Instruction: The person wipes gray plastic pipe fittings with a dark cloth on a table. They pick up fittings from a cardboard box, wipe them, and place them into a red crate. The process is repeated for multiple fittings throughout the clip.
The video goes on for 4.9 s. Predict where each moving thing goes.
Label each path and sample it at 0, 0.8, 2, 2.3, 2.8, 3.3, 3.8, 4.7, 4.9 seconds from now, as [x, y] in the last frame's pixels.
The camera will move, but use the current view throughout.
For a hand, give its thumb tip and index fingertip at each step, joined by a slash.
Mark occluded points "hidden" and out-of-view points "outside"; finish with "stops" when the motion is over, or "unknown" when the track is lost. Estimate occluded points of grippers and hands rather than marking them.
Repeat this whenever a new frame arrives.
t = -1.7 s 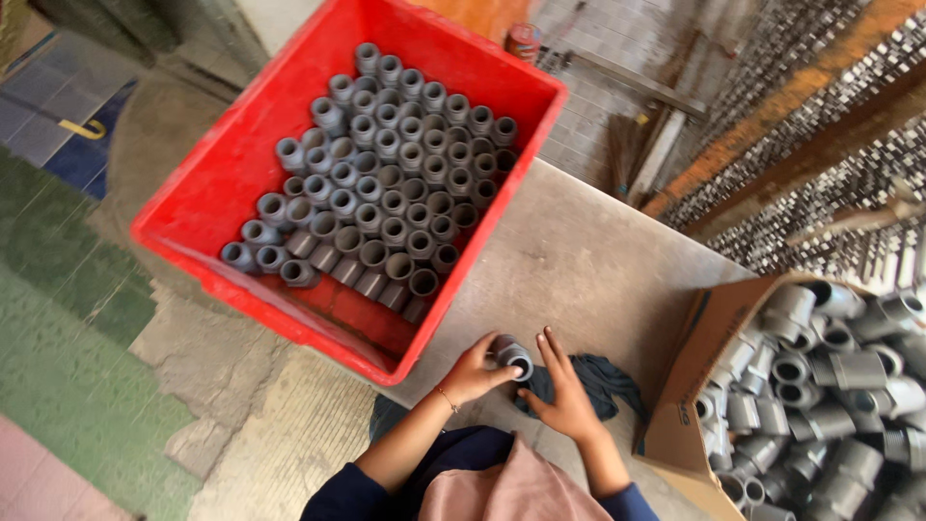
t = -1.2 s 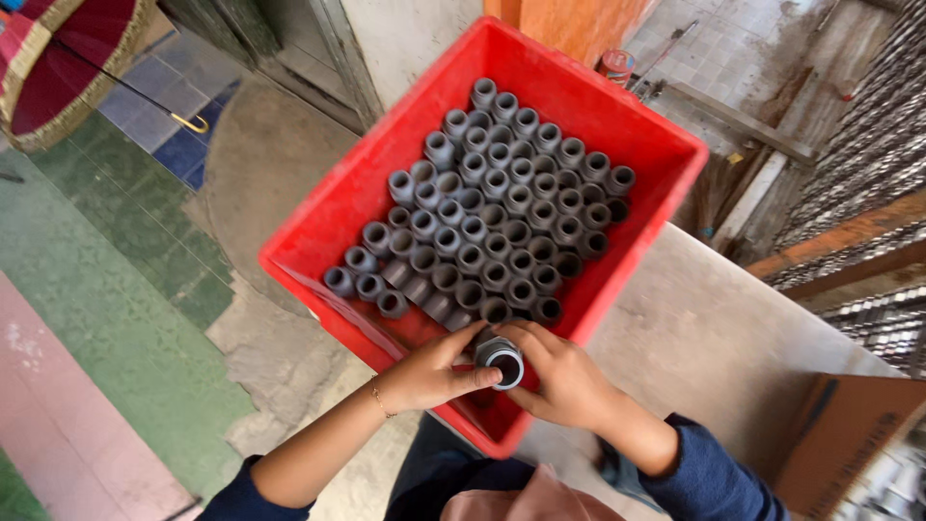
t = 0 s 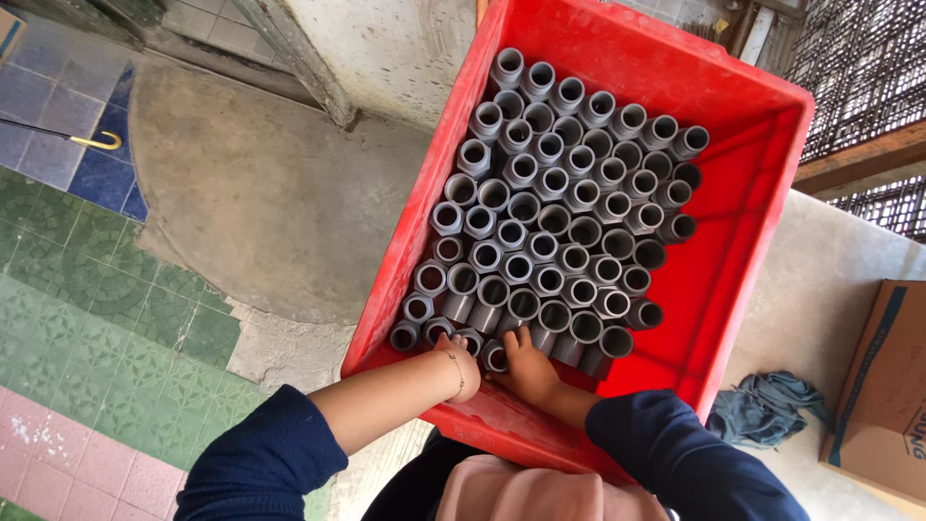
gray plastic pipe fitting: hidden hidden hidden hidden hidden outside outside [700, 417] [704, 409]
dark cloth: [764, 408] [764, 408] [764, 408] [764, 408] [764, 408] [764, 408] [764, 408] [793, 415] [783, 420]
left hand: [468, 370]/[473, 359] [482, 377]/[483, 353] [864, 470]/outside outside outside outside outside [701, 450]/[697, 388] [707, 439]/[709, 385]
right hand: [491, 379]/[503, 341] [495, 376]/[499, 341] [850, 435]/[892, 398] outside outside outside outside [747, 425]/[730, 401] [720, 444]/[716, 412]

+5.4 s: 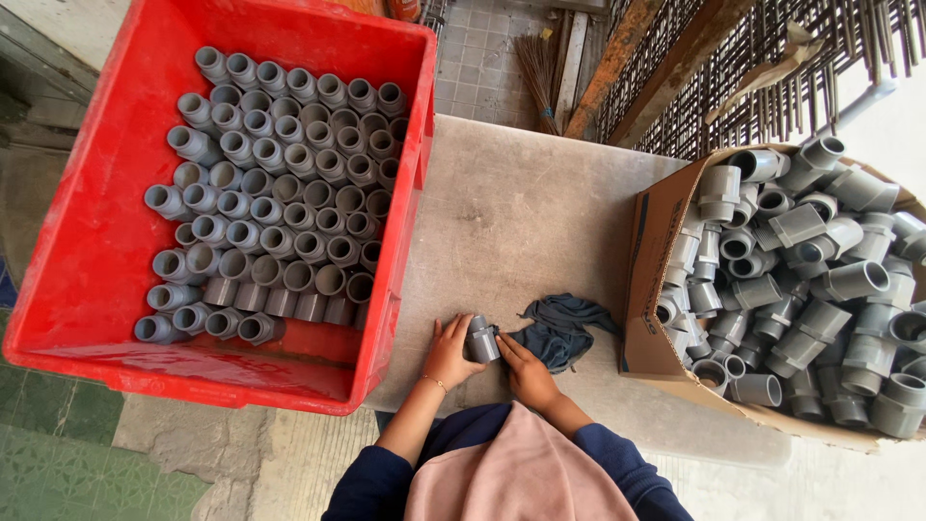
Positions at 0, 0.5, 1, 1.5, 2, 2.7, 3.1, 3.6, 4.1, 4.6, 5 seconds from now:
left hand: [483, 367]/[474, 313] [493, 363]/[476, 307] [496, 374]/[477, 312] [497, 366]/[494, 302] [499, 367]/[494, 304] [498, 368]/[488, 317] [495, 363]/[489, 311] [481, 357]/[477, 304] stops
right hand: [513, 365]/[491, 337] [503, 370]/[495, 329] [514, 360]/[501, 340] [513, 369]/[491, 336] [520, 362]/[511, 330] [519, 364]/[510, 323] [512, 369]/[495, 329] [496, 367]/[473, 343] [505, 362]/[497, 322] [500, 362]/[474, 341] [498, 374]/[478, 334]

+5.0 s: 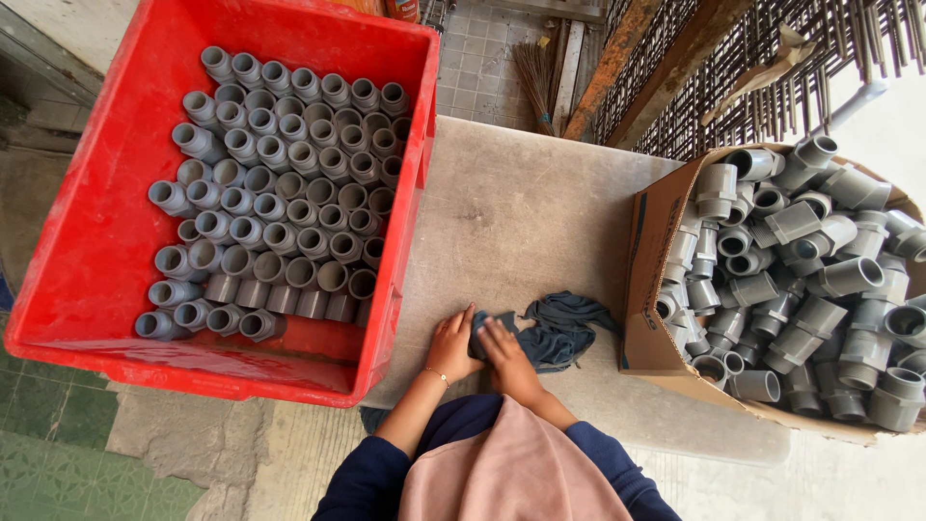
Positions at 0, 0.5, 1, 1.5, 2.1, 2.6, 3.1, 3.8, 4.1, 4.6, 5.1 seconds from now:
right hand: [497, 369]/[477, 329] [515, 346]/[496, 317] [497, 364]/[469, 337] [493, 365]/[471, 335] [515, 346]/[505, 326] [460, 365]/[461, 330] [475, 362]/[463, 335] [491, 332]/[484, 311] [490, 345]/[471, 323] [476, 357]/[452, 339] [494, 359]/[470, 334]

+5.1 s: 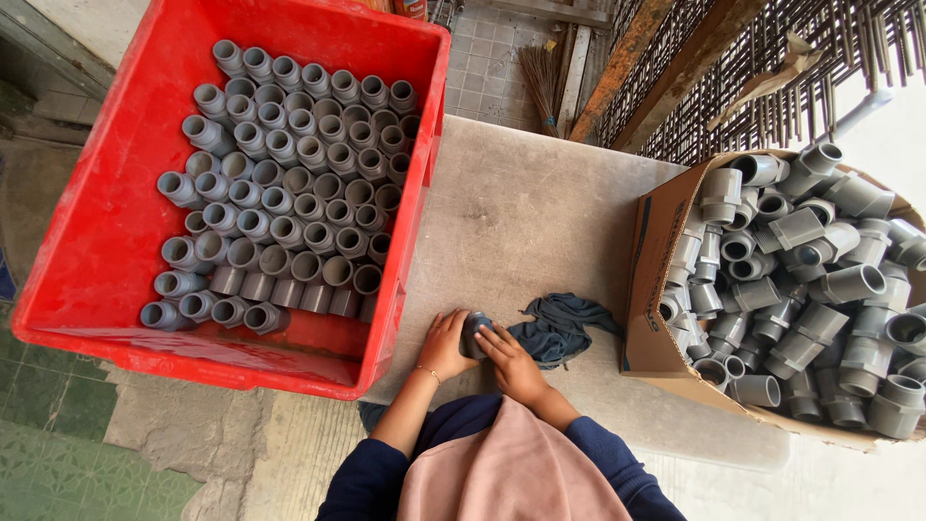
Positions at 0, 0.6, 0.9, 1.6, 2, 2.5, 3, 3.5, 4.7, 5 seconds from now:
dark cloth: [558, 327] [562, 350] [562, 354] [540, 272] [537, 273] [546, 272] [533, 288] stops
left hand: [475, 363]/[470, 310] [476, 362]/[470, 310] [475, 365]/[469, 311] [480, 360]/[473, 307] [475, 359]/[471, 309] [476, 361]/[465, 306] [469, 359]/[465, 304] [479, 374]/[460, 304] [465, 361]/[447, 300] [463, 361]/[446, 300]
right hand: [495, 360]/[472, 334] [569, 303]/[604, 297] [552, 275]/[529, 261] [482, 337]/[479, 323] [480, 354]/[473, 323] [536, 335]/[525, 306] [466, 362]/[458, 335] [498, 341]/[491, 331] [486, 362]/[472, 345] [482, 360]/[473, 349]

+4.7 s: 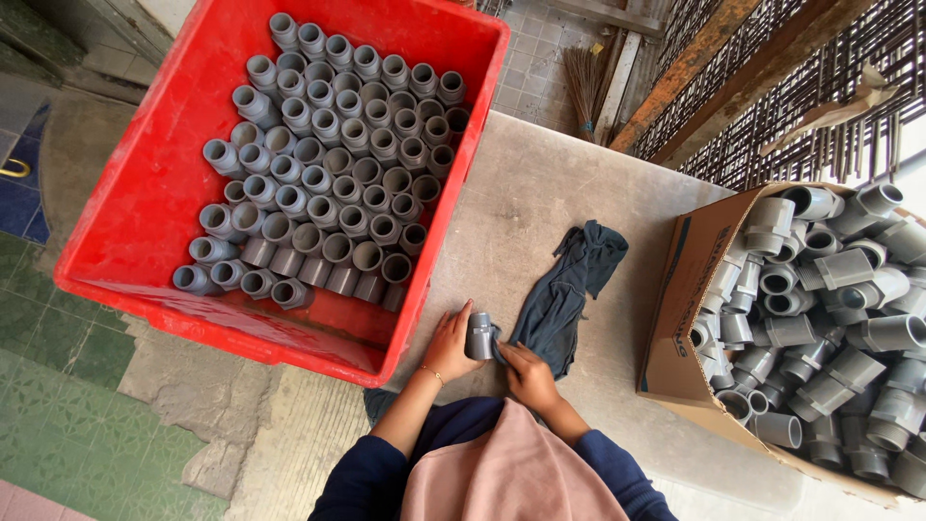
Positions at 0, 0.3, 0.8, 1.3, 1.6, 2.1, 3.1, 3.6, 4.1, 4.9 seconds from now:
right hand: [504, 365]/[493, 346] [501, 363]/[493, 351] [503, 367]/[482, 340] [467, 362]/[482, 314] [471, 354]/[476, 314] [498, 334]/[501, 309] [482, 358]/[486, 324] [473, 356]/[472, 326] [490, 358]/[498, 321] [491, 367]/[485, 336]

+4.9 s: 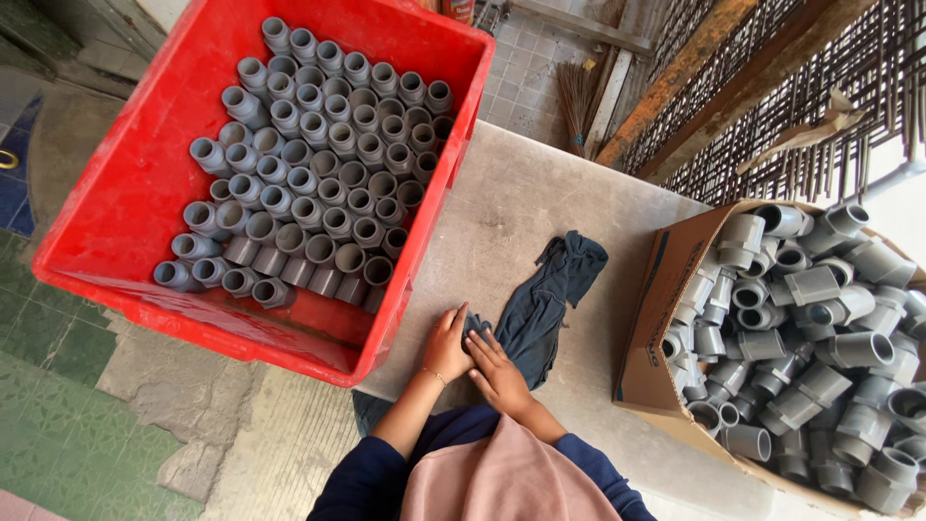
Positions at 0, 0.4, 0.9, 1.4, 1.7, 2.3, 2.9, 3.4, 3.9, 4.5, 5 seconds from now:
gray plastic pipe fitting: [472, 334] [467, 342] [335, 301] [270, 275] [286, 294] [305, 306] [298, 301] stops
left hand: [470, 352]/[467, 303] [479, 367]/[458, 311] [340, 336]/[311, 261] [252, 298]/[274, 234] [256, 300]/[298, 250] [299, 285]/[299, 294] [275, 293]/[282, 284] [247, 310]/[277, 324] [255, 306]/[283, 317] [253, 305]/[292, 314] [289, 270]/[337, 241]
right hand: [469, 370]/[464, 339] [506, 340]/[502, 326] [350, 330]/[334, 269] [268, 301]/[270, 255] [296, 310]/[297, 279] [313, 304]/[307, 285] [318, 308]/[312, 283] [315, 326]/[294, 324] [320, 329]/[298, 315] [312, 324]/[293, 313] [344, 279]/[320, 250]

